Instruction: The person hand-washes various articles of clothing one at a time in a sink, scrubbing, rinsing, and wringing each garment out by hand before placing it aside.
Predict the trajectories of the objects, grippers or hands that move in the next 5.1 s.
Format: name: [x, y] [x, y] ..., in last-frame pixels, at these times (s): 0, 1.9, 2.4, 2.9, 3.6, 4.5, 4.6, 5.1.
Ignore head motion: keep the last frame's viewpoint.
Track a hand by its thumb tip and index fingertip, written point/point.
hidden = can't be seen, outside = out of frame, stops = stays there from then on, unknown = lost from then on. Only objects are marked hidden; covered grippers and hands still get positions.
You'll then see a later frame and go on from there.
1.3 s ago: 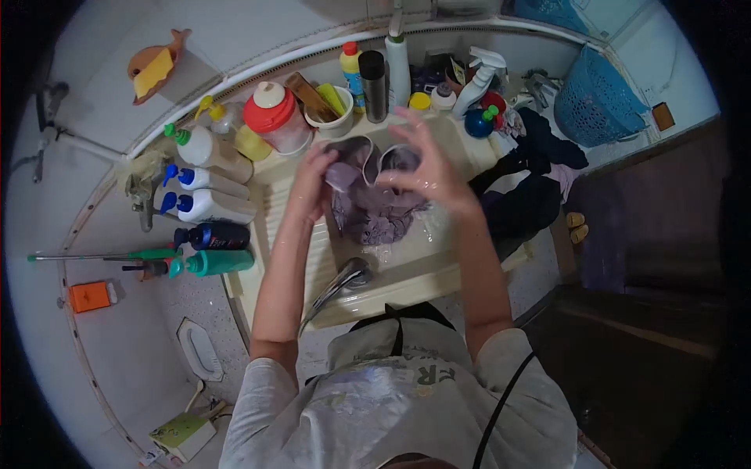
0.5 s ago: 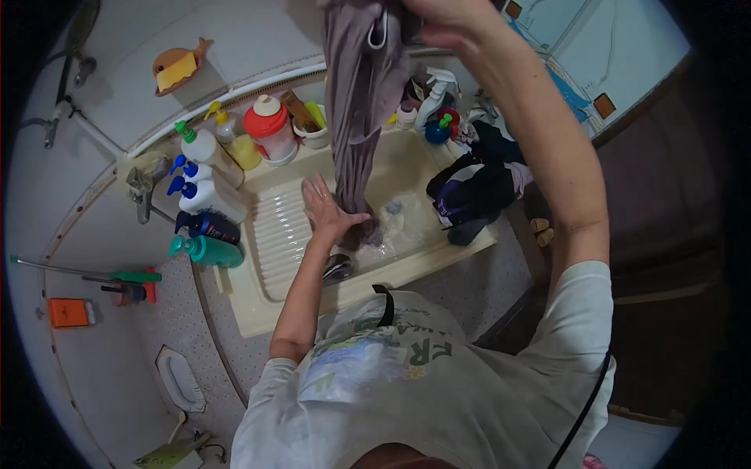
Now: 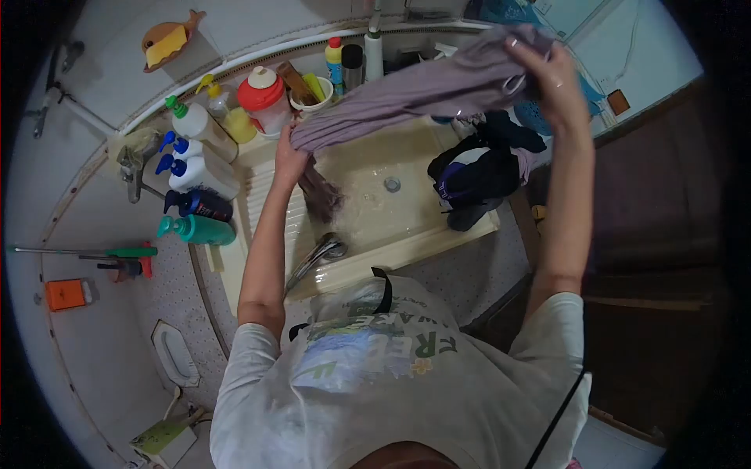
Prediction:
lilac garment: [411, 96] [384, 174] [366, 141] [366, 159] [393, 173] [342, 177] [348, 186] [349, 210]
left hand: [314, 145]/[303, 125] [360, 153]/[390, 138] [356, 186]/[346, 177] [344, 172]/[357, 165] [383, 150]/[374, 156] [371, 184]/[376, 182] [326, 159]/[336, 148] [340, 160]/[362, 161]
right hand: [494, 63]/[497, 50] [369, 179]/[341, 169] [345, 140]/[343, 139] [396, 119]/[390, 113] [365, 161]/[358, 165] [353, 171]/[355, 176] [353, 158]/[353, 166] [346, 185]/[352, 183]

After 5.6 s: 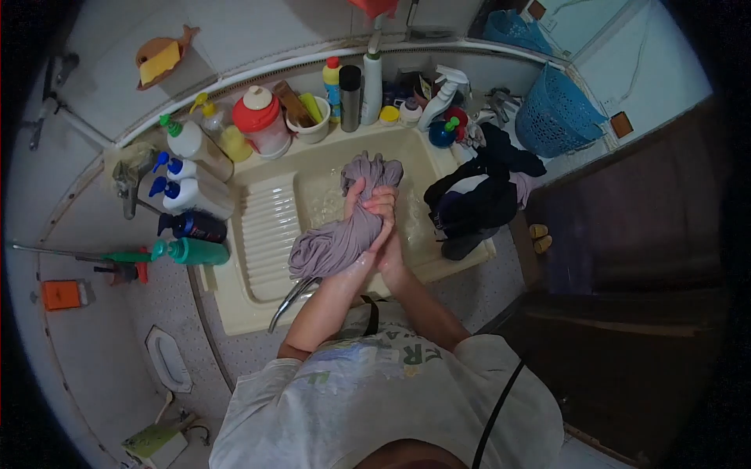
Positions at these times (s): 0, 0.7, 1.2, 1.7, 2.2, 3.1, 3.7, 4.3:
lilac garment: [350, 229] [359, 236] [344, 234] [327, 232] [362, 179] [395, 262] [353, 154] [329, 198]
left hand: [357, 181]/[371, 191] [381, 210]/[355, 179] [337, 193]/[357, 203] [334, 194]/[351, 203] [367, 192]/[347, 173] [370, 195]/[383, 182] [362, 187]/[360, 177] [295, 176]/[297, 174]
right hand: [400, 210]/[385, 214] [358, 166]/[356, 139] [394, 145]/[351, 157] [375, 138]/[364, 142] [362, 137]/[375, 125] [444, 309]/[430, 275] [356, 176]/[356, 179] [382, 216]/[364, 185]

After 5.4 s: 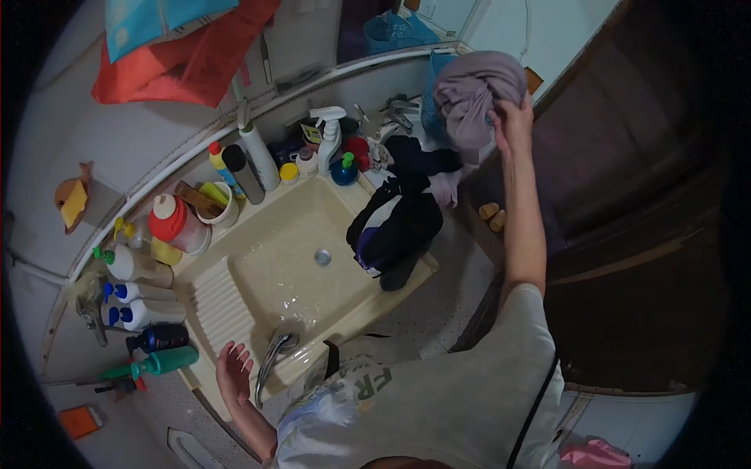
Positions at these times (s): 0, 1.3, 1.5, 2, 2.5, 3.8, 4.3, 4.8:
lilac garment: [475, 94] [461, 120] [461, 120] [461, 120] [461, 120] hidden hidden hidden
black garment with purple trim: [397, 229] [336, 273] [278, 310] [246, 311] [274, 270] [376, 197] stops
dark gray underwear: [399, 273] [399, 273] [399, 273] [399, 273] [399, 273] [287, 293] [282, 273] [280, 274]
left hand: [220, 353]/[230, 343] [284, 307]/[306, 304] [285, 303]/[303, 296] [278, 303]/[259, 280] [291, 266]/[282, 240] [278, 286]/[290, 279] [274, 293]/[265, 282] [290, 276]/[290, 277]
right hand: [498, 99]/[509, 78] [322, 276]/[322, 261] [278, 334]/[277, 320] [319, 264]/[306, 270] [343, 236]/[313, 238] [323, 269]/[319, 258] [330, 247]/[334, 245] [314, 243]/[317, 237]

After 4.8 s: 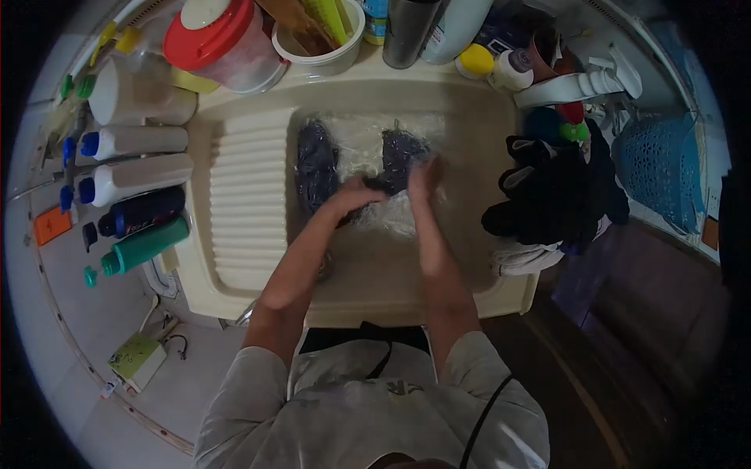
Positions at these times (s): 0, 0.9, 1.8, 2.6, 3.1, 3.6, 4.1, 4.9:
dark gray underwear: [358, 174] [339, 171] [249, 206] [229, 194] [230, 189] [344, 166] [379, 194] [377, 192]
left hand: [369, 185]/[367, 182] [331, 157]/[345, 139] [255, 173]/[278, 165] [226, 178]/[227, 174] [233, 196]/[234, 188] [288, 124]/[294, 124] [337, 158]/[337, 152] [343, 159]/[325, 145]
right hand: [427, 160]/[435, 155] [304, 199]/[313, 190] [254, 192]/[249, 172] [225, 184]/[240, 169] [235, 201]/[242, 192] [397, 185]/[400, 186] [414, 161]/[419, 144] [398, 159]/[405, 150]

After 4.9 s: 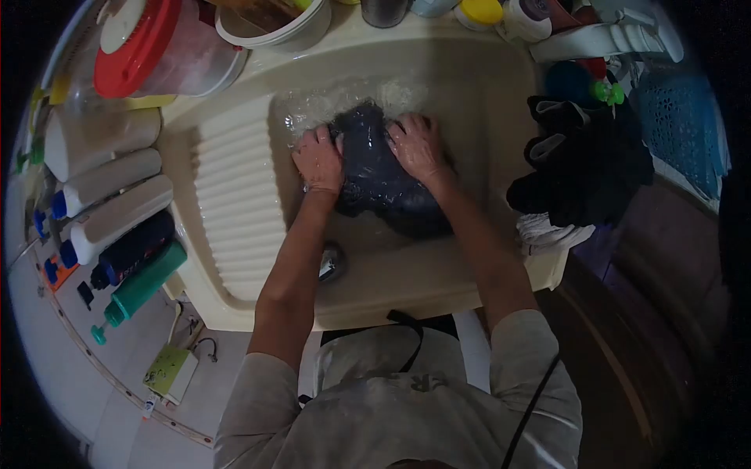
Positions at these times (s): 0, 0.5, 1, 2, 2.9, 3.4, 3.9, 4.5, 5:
dark gray underwear: [381, 174] [383, 164] [308, 284] [379, 150] [392, 158] [364, 277] [562, 390] [369, 231] [382, 330]
left hand: [337, 140]/[315, 129] [324, 120]/[322, 121] [124, 237]/[119, 205] [351, 208]/[354, 194] [422, 259]/[421, 241] [324, 268]/[299, 207] [323, 225]/[317, 182] [363, 245]/[366, 221] [355, 309]/[415, 302]
right hand: [400, 132]/[407, 121] [413, 126]/[427, 111] [607, 220]/[622, 162] [421, 205]/[420, 199] [430, 214]/[425, 203] [428, 350]/[420, 325] unknown

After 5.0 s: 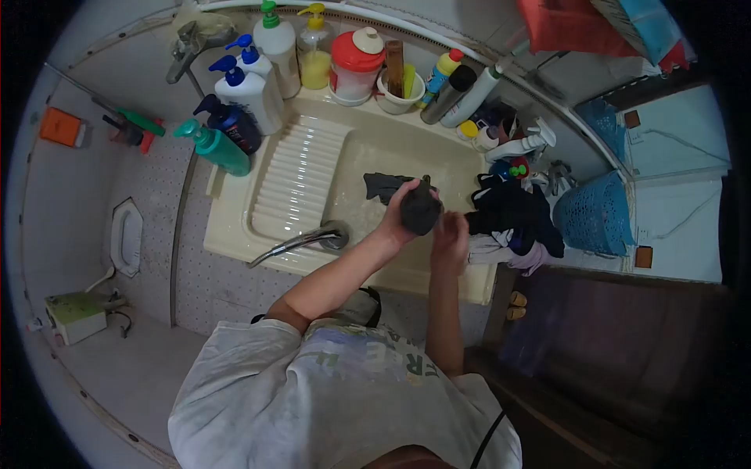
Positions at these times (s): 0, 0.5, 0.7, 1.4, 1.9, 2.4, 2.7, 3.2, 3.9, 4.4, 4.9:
dark gray underwear: [414, 204] [419, 200] [415, 185] [413, 203] [403, 208] [446, 195] [451, 193] [426, 209] [445, 191] [429, 195] [595, 254]
left hand: [415, 179]/[435, 186] [411, 184]/[437, 197] [422, 209]/[417, 198] [409, 182]/[438, 182] [412, 201]/[407, 201] [417, 187]/[432, 184] [416, 182]/[429, 187] [429, 203]/[427, 200] [412, 187]/[411, 185] [399, 142]/[412, 157] [328, 203]/[336, 206]
right hand: [438, 221]/[433, 204] [434, 165]/[419, 155] [413, 160]/[412, 156] [450, 188]/[430, 169] [421, 158]/[419, 158] [500, 168]/[496, 164] [519, 177]/[512, 174] [423, 173]/[422, 177] [474, 184]/[466, 185] [438, 224]/[459, 199] [612, 264]/[621, 256]

